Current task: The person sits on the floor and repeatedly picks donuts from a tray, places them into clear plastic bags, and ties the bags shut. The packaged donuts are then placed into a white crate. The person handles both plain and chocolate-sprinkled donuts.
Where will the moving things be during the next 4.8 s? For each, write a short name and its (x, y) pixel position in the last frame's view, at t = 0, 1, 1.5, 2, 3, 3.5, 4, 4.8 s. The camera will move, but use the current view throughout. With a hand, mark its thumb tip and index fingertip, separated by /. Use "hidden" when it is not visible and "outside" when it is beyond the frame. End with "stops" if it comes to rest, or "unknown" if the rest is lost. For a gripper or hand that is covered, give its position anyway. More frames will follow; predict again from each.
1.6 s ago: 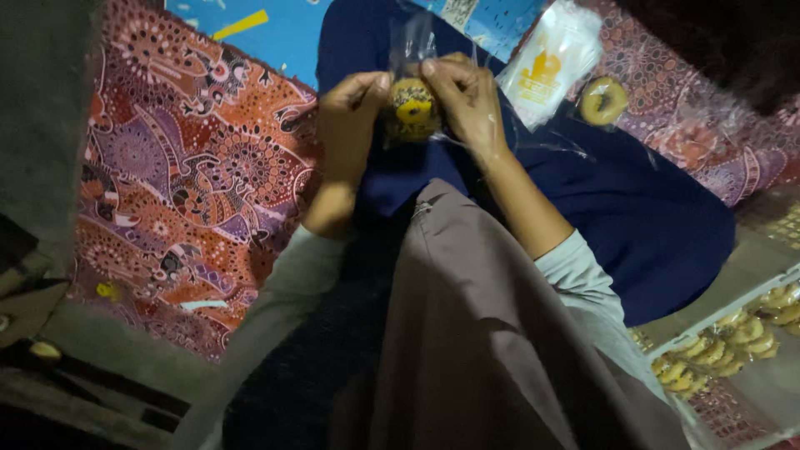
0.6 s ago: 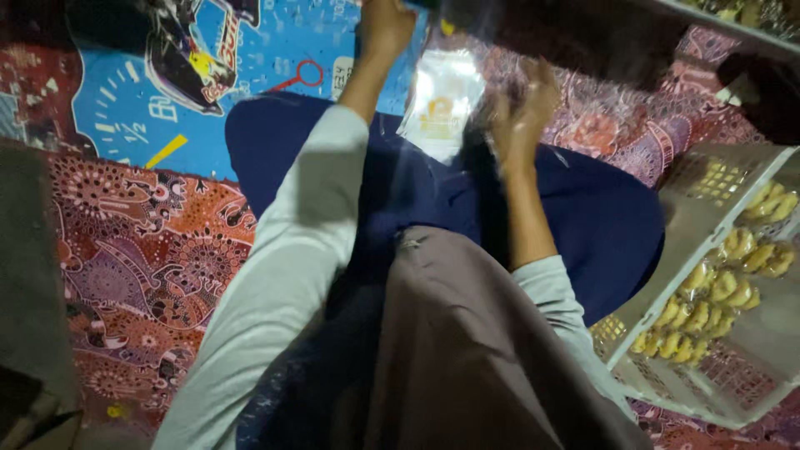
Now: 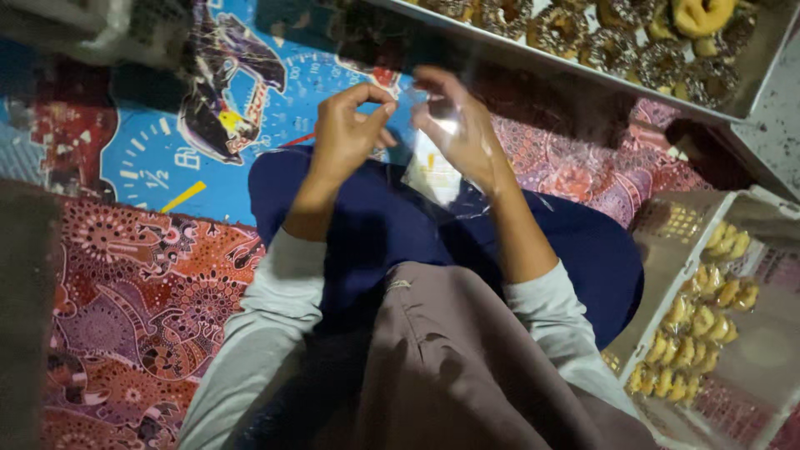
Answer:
bagged chocolate-sprinkled donut: hidden hidden hidden (472, 175) (472, 175) (472, 175) (472, 175) (496, 161)
chocolate-sprinkled donut: hidden hidden outside (314, 33) (300, 195) (307, 212) (297, 187) (531, 171)
clear plastic bag with yellow logo: (406, 112) outside outside (303, 26) (299, 187) (304, 197) (295, 183) (529, 173)
left hand: (394, 107)/(392, 103) outside outside (349, 108)/(297, 53) (275, 181)/(275, 170) (248, 193)/(282, 182) (256, 185)/(265, 188) (491, 188)/(485, 160)
right hand: (418, 114)/(422, 84) outside outside (327, 72)/outside (312, 132)/(310, 112) (320, 181)/(315, 177) (311, 159)/(325, 172) (550, 172)/(546, 162)

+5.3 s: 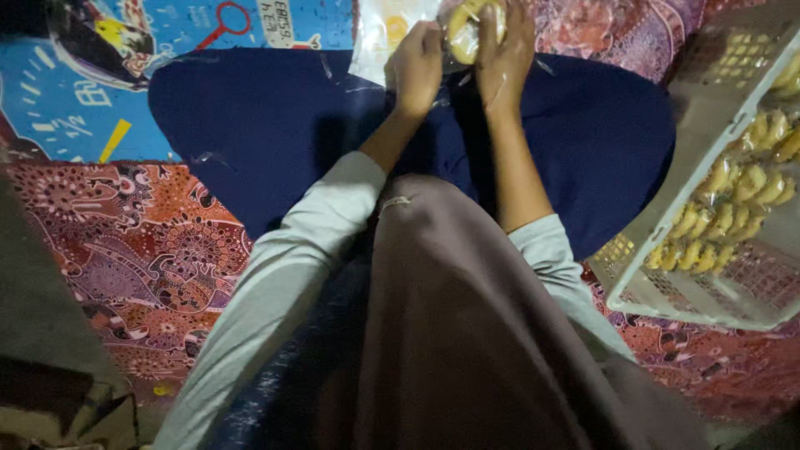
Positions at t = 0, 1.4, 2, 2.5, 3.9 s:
bagged chocolate-sprinkled donut: (462, 37) (592, 49) (591, 48) (593, 8) hidden
bagged yellow donut: hidden (483, 34) (507, 22) outside hidden
chocolate-sprinkled donut: (476, 27) (606, 58) (603, 44) outside hidden
clear plastic bag with yellow logo: (476, 27) (604, 57) (601, 43) outside hidden
left hand: (433, 25)/(436, 35) (491, 20)/outside (503, 7)/outside outside (408, 29)/(402, 31)
right hand: (485, 13)/outside (605, 59)/(601, 26) (613, 39)/(611, 10) (641, 14)/outside unknown

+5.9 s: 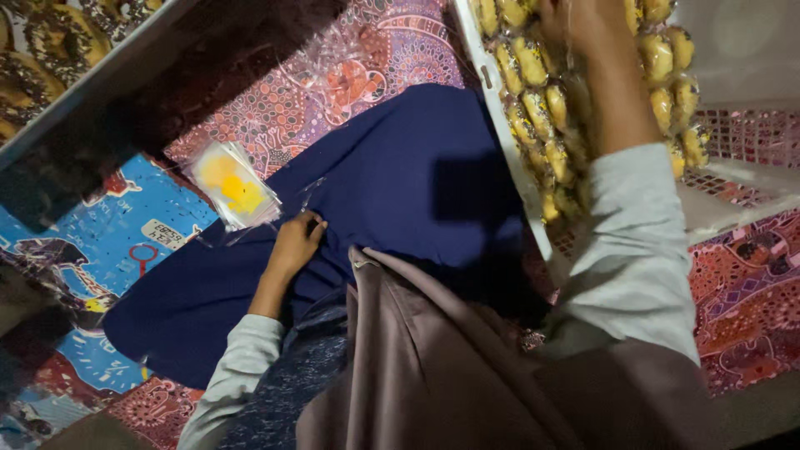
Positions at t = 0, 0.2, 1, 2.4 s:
left hand: (324, 223)/(318, 220) (325, 222)/(318, 220) (322, 222)/(316, 218) (329, 238)/(324, 235)

